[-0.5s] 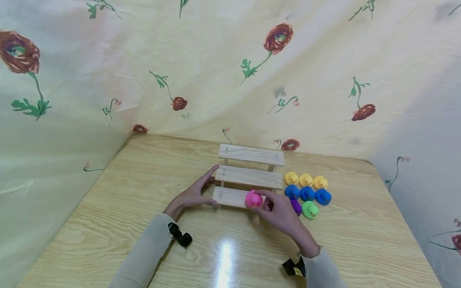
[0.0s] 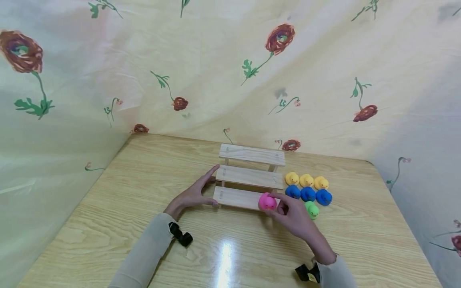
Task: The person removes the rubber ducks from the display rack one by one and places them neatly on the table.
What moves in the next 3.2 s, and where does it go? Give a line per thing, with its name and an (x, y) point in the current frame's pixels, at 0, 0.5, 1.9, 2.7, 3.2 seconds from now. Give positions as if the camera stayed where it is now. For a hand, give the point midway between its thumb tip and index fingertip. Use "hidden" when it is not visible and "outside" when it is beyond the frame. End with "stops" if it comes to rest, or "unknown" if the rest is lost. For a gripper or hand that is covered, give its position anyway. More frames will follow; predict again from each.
pink rubber duck: (267, 202) (281, 203) (327, 204) (330, 212) (328, 212)
right hand: (274, 204) (288, 205) (335, 205) (339, 213) (339, 214)

